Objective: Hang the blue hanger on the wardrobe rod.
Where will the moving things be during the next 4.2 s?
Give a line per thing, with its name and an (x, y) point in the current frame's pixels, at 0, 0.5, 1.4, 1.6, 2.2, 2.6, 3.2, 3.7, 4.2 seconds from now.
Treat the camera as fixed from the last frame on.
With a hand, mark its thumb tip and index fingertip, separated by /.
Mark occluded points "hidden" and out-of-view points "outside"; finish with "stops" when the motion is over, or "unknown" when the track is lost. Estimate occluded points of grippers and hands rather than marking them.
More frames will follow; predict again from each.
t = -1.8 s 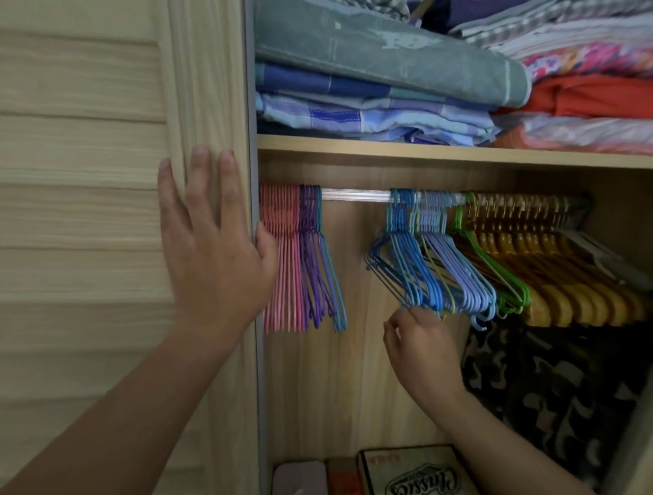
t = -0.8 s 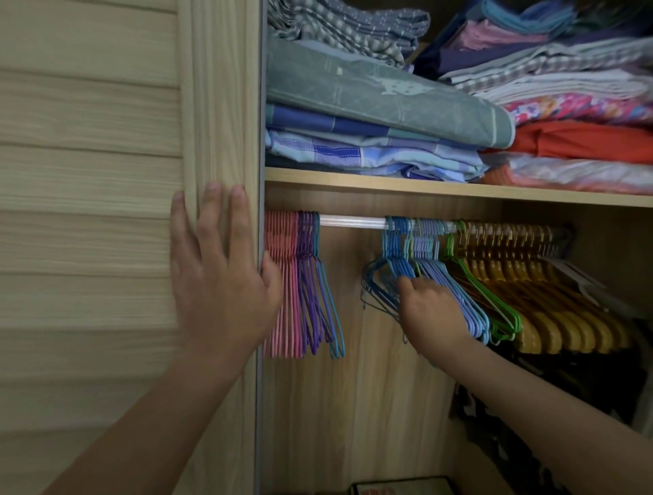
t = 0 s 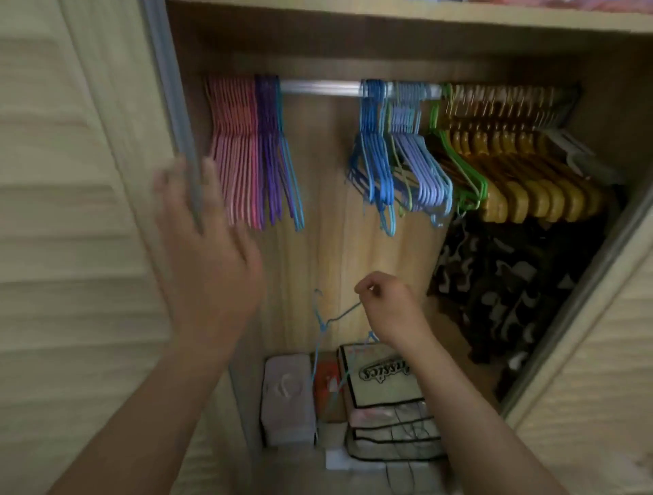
blue wire hanger: (337, 352) (383, 426) (374, 371) (384, 337) (329, 156) (296, 173) (294, 179) stops
blue wire hanger: hidden hidden hidden hidden hidden hidden (356, 160) (360, 151) (333, 208)
left hand: (231, 223)/(195, 162) (320, 477)/outside (396, 360)/(412, 380) (384, 348)/(389, 357) (179, 66)/outside (167, 59)/outside (170, 80)/outside (172, 81)/outside (171, 80)/outside
right hand: (365, 290)/(355, 292) (472, 352)/(461, 354) (418, 407)/(417, 433) (417, 374)/(410, 398) (337, 163)/(325, 190) (302, 182)/(288, 187) (372, 223)/(368, 202) (371, 213)/(366, 196) (342, 186)/(341, 189)

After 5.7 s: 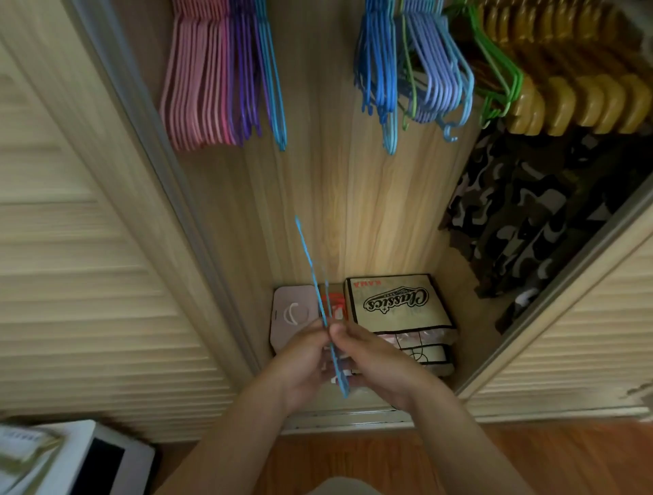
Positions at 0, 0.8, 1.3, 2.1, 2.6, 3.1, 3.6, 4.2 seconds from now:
blue wire hanger: (324, 311) (327, 97) (303, 35) (282, 68) (279, 72) stops
lavender wire hanger: hidden hidden hidden hidden hidden hidden outside (410, 122)
left hand: (342, 329)/(351, 331) outside outside outside outside outside outside outside
right hand: (331, 324)/(318, 326) (347, 126)/(325, 132) (303, 40)/(295, 68) (266, 96)/(260, 105) (264, 118)/(284, 86) (438, 82)/(443, 72) (453, 92)/(439, 83) (450, 79)/(440, 64)

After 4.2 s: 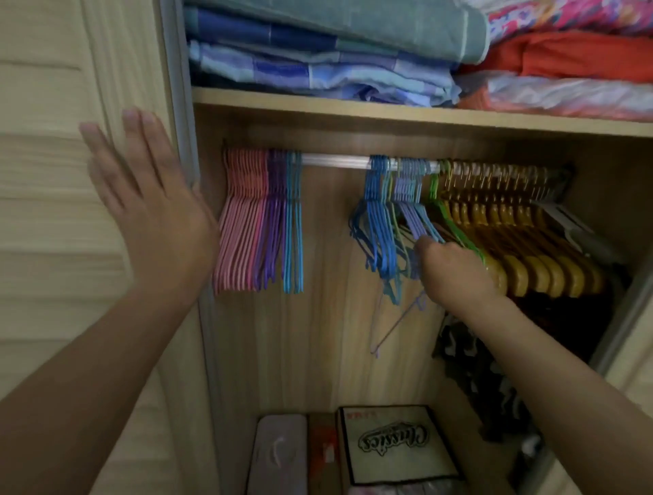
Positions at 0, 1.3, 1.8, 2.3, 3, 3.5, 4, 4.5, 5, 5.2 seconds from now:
lavender wire hanger: (408, 301) outside (364, 436) (347, 351) (314, 234) (304, 240) stops
lavender wire hanger: hidden hidden hidden hidden hidden hidden hidden (424, 226) (405, 329) (406, 433)
left hand: (195, 186)/(142, 124) (333, 491)/outside (383, 420)/(385, 439) (313, 347)/(323, 333) (191, 178)/(135, 112) (188, 192)/(137, 125) (185, 209)/(145, 149) (186, 207)/(145, 148) (190, 203)/(142, 143) (211, 241)/(158, 192)
right hand: (433, 266)/(425, 255) (408, 476)/(406, 469) (384, 476)/(370, 489) (367, 385)/(348, 385) (320, 252)/(306, 267) (324, 302)/(324, 290) (427, 267)/(441, 265) (433, 236)/(437, 244) (435, 271)/(444, 292) (437, 358)/(443, 390)

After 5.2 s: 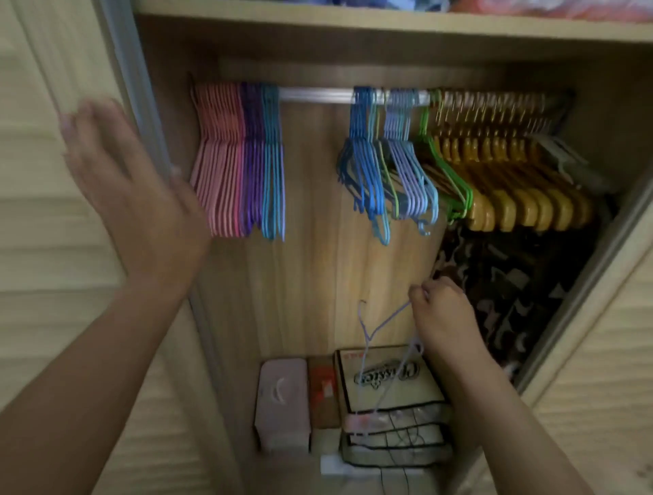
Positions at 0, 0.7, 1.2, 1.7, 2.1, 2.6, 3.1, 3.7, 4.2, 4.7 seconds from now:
lavender wire hanger: (388, 357) (333, 431) (319, 445) (345, 367) (327, 291) (313, 150) (291, 176) (293, 183) stops
lavender wire hanger: hidden hidden hidden hidden hidden hidden hidden hidden (411, 162) (397, 138)
left hand: (174, 175)/(102, 117) (269, 462)/(276, 484) (333, 424)/(341, 426) (354, 365)/(360, 367) (236, 258)/(225, 215) (153, 143)/(76, 62) stops
right hand: (420, 291)/(425, 319) (424, 339)/(422, 363) (339, 425)/(334, 432) (360, 403)/(351, 416) (354, 316)/(335, 319) (324, 173)/(306, 177) (299, 196)/(284, 187) (397, 211)/(396, 198) (421, 198)/(426, 191) (421, 143)/(417, 122)

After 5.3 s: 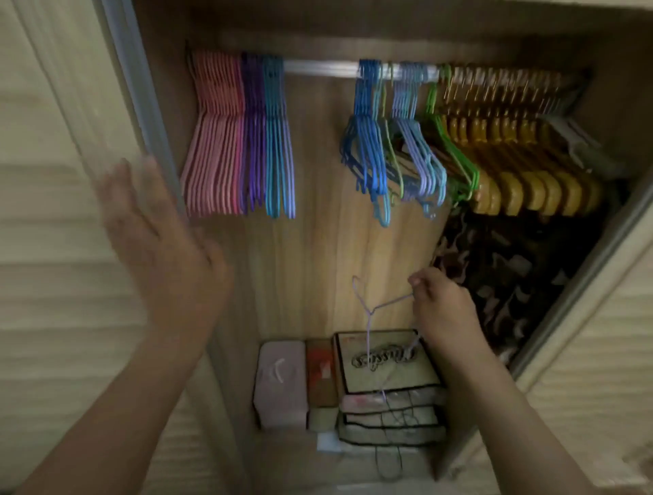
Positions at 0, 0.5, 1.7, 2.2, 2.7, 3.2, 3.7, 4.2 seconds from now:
lavender wire hanger: (388, 342) (330, 441) (353, 381) (336, 263) (311, 145) (295, 163) (298, 174) (298, 174)
left hand: (206, 253)/(152, 187) (255, 482)/(265, 485) (315, 371)/(329, 363) (184, 186)/(196, 147) (129, 67)/outside (128, 70)/outside stops
right hand: (416, 285)/(408, 289) (412, 365)/(396, 372) (374, 389)/(358, 403) (347, 296)/(336, 279) (312, 152)/(299, 166) (288, 169)/(294, 165) (372, 196)/(369, 199) (417, 174)/(422, 163)

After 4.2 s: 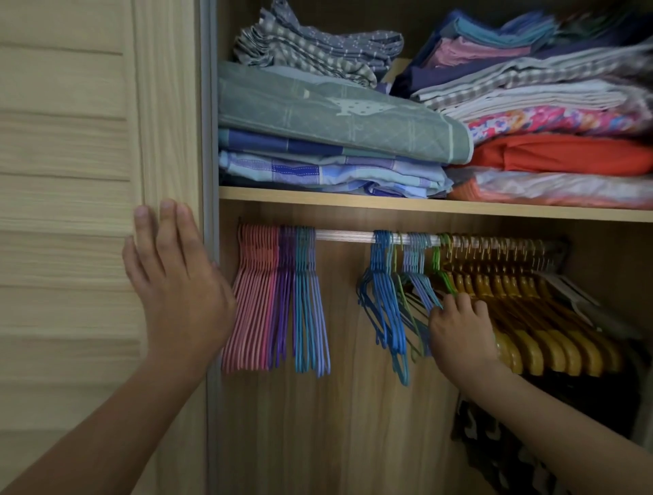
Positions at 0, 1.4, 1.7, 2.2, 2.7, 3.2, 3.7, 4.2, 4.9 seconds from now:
lavender wire hanger: (433, 296) outside outside outside outside (364, 367) (345, 281) (326, 305) (327, 311)
left hand: (206, 263)/(172, 204) outside outside outside outside (268, 326)/(264, 290) (211, 237)/(171, 187) (208, 239)/(169, 188) (209, 242)/(170, 191)
right hand: (435, 329)/(438, 317) outside outside outside outside (386, 406)/(367, 405) (351, 302)/(343, 304) (324, 321)/(331, 307) (414, 348)/(412, 332)

